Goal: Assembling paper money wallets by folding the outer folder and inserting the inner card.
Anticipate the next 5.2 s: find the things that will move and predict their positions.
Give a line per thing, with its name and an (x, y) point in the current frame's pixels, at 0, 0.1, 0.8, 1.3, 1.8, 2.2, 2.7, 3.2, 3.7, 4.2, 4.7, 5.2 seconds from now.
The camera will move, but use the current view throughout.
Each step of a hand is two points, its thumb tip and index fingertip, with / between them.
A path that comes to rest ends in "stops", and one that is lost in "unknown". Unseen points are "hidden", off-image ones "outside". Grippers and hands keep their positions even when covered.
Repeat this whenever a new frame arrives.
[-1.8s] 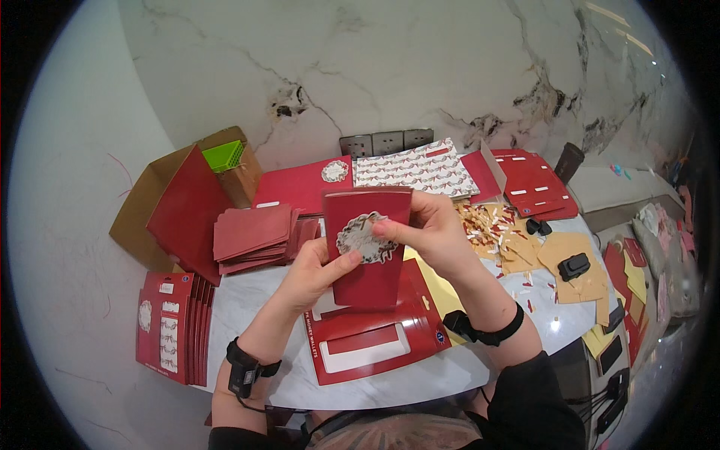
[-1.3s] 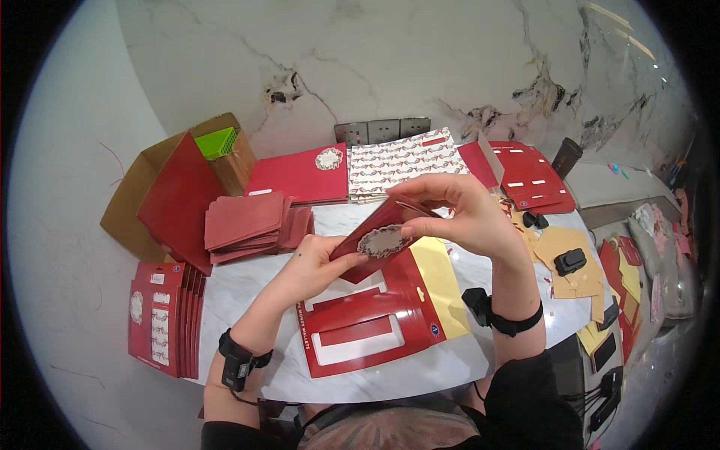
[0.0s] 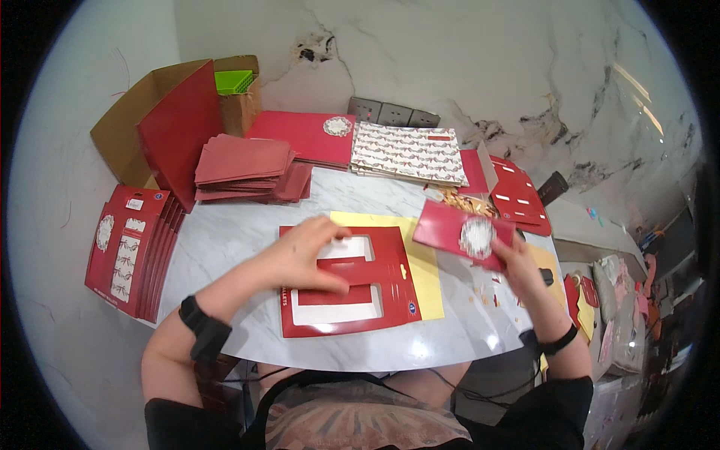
red wreath money wallet bundle: (464, 235) (456, 252) (412, 276) (405, 258) (403, 261) (368, 257) (349, 254) (337, 250) (343, 249) (337, 248) (331, 242) (333, 239)
left hand: (344, 278)/(346, 237) (337, 298)/(343, 259) (337, 299)/(348, 270) (339, 300)/(345, 269) (338, 302)/(344, 272) (337, 305)/(345, 273) (341, 305)/(344, 275) (340, 295)/(341, 261) (303, 246)/(295, 212) (313, 256)/(300, 211) (305, 249)/(294, 209) (331, 289)/(346, 255)
right hand: (492, 238)/(486, 225) (485, 259)/(481, 247) (449, 286)/(444, 274) (438, 257)/(429, 250) (430, 260)/(421, 258) (412, 251)/(405, 251) (404, 266)/(395, 259) (396, 262)/(385, 251) (405, 263)/(393, 254) (402, 259)/(390, 255) (406, 237)/(397, 234) (380, 282)/(363, 264)

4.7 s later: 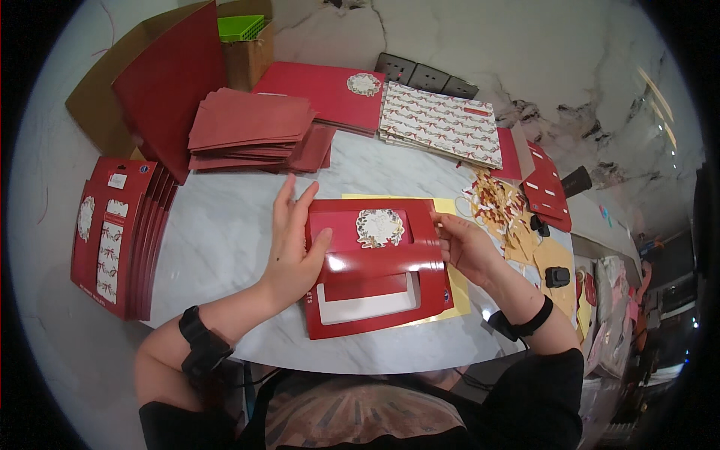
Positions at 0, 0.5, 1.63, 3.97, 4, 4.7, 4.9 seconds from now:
white bow-patterned money wallet card: (440, 124) (440, 124) (440, 124) (376, 81) (377, 83) (355, 78) (352, 79)
left hand: (325, 231)/(315, 183) (352, 277)/(372, 239) (355, 296)/(374, 246) (295, 66)/(302, 59) (294, 66)/(298, 58) (336, 74)/(336, 53) (346, 81)/(347, 60)
right hand: (438, 222)/(426, 216) (408, 272)/(392, 251) (416, 249)/(408, 229) (487, 120)/(494, 100) (484, 119)/(492, 99) (452, 124)/(491, 92) (407, 147)/(461, 88)

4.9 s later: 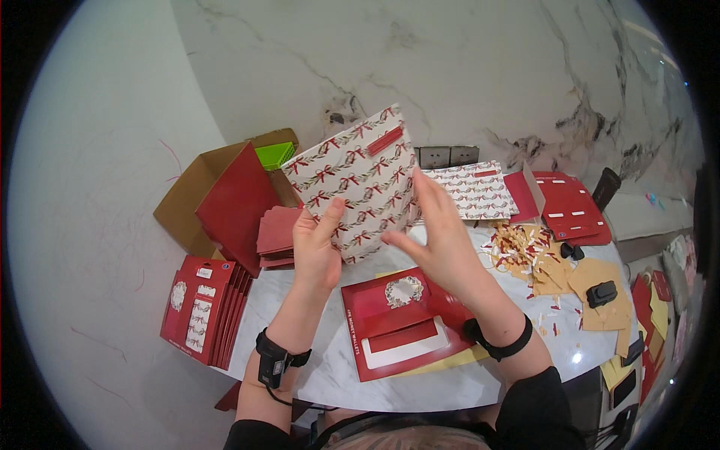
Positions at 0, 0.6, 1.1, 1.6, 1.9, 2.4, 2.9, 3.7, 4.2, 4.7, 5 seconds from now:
white bow-patterned money wallet card: (360, 186) (372, 218) (439, 167) (451, 164) (460, 161) (449, 164) (405, 172) (364, 159) (396, 207) hidden hidden
dull red envelopes: (279, 228) (279, 228) (310, 224) (291, 192) (307, 220) (306, 223) (319, 215) (383, 216) (400, 234) (398, 224) (383, 226)
left hand: (337, 199)/(337, 183) (368, 217)/(371, 198) (304, 251)/(305, 226) (280, 211)/(283, 198) (302, 241)/(302, 226) (299, 237)/(297, 233) (295, 197)/(285, 192) (359, 222)/(333, 189) (386, 251)/(378, 221) (391, 242)/(374, 207) (375, 243)/(369, 199)
right hand: (393, 230)/(419, 172) (386, 244)/(376, 223) (448, 183)/(439, 165) (457, 176)/(454, 156) (470, 170)/(490, 134) (461, 174)/(475, 143) (423, 207)/(434, 167) (405, 228)/(406, 201) (417, 240)/(408, 220) (413, 240)/(413, 236) (489, 205)/(505, 200)

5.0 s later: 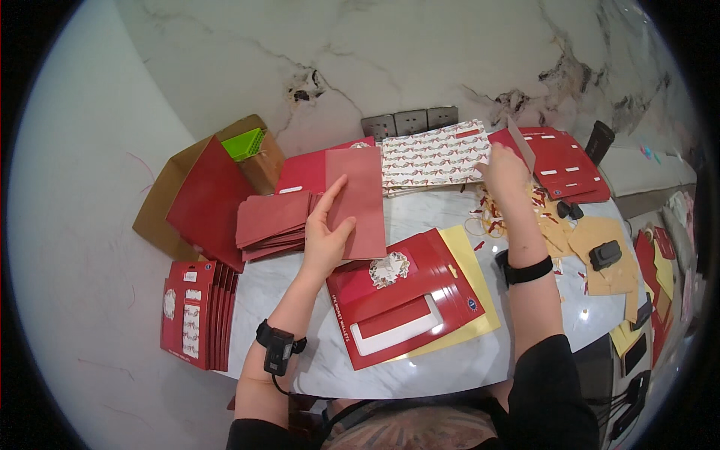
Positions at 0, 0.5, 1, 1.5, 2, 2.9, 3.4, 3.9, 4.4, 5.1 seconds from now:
white bow-patterned money wallet card: hidden hidden hidden hidden hidden hidden hidden hidden (320, 139) (370, 177)
dull red envelopes: (357, 204) (347, 202) (338, 207) (287, 190) (264, 139) (265, 184) (284, 192) (304, 200) (310, 189) (369, 175)
white bow-patterned money wallet card: (436, 155) (434, 156) (435, 154) (370, 107) (305, 169) (333, 172) (309, 218) (300, 210) (319, 208) (361, 209)
left hand: (354, 222)/(342, 176) (343, 220)/(335, 177) (333, 223)/(336, 181) (279, 198)/(274, 177) (293, 180)/(299, 166) (260, 176)/(263, 166) (334, 206)/(344, 184) (345, 204)/(341, 184) (341, 200)/(307, 164) (371, 223)/(361, 189)
right hand: (475, 168)/(492, 161) (481, 177)/(494, 170) (490, 155)/(493, 152) (485, 108)/(485, 102) (441, 138)/(469, 101) (406, 163)/(408, 128) (385, 190)/(382, 156) (372, 210)/(368, 191) (383, 203)/(388, 181) (400, 221)/(399, 205)

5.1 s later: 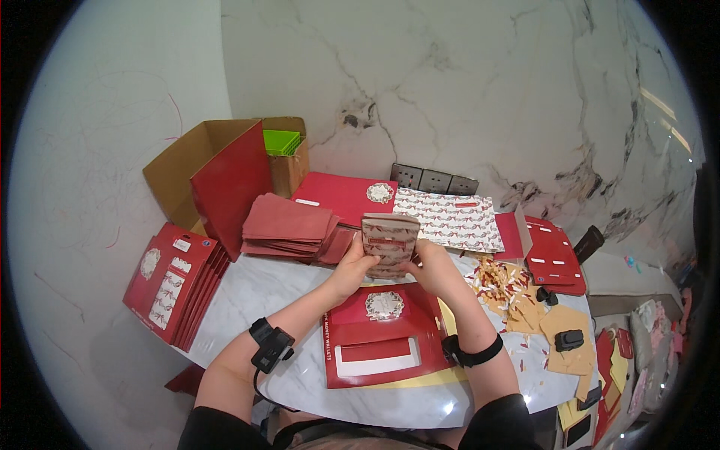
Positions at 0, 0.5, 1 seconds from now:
white bow-patterned money wallet card: (389, 244) (406, 236) (404, 273)
left hand: (377, 258)/(376, 225) (385, 254)/(388, 230) (388, 278)/(400, 262)
right hand: (403, 265)/(406, 251) (412, 264)/(414, 260) (437, 242)/(441, 208)

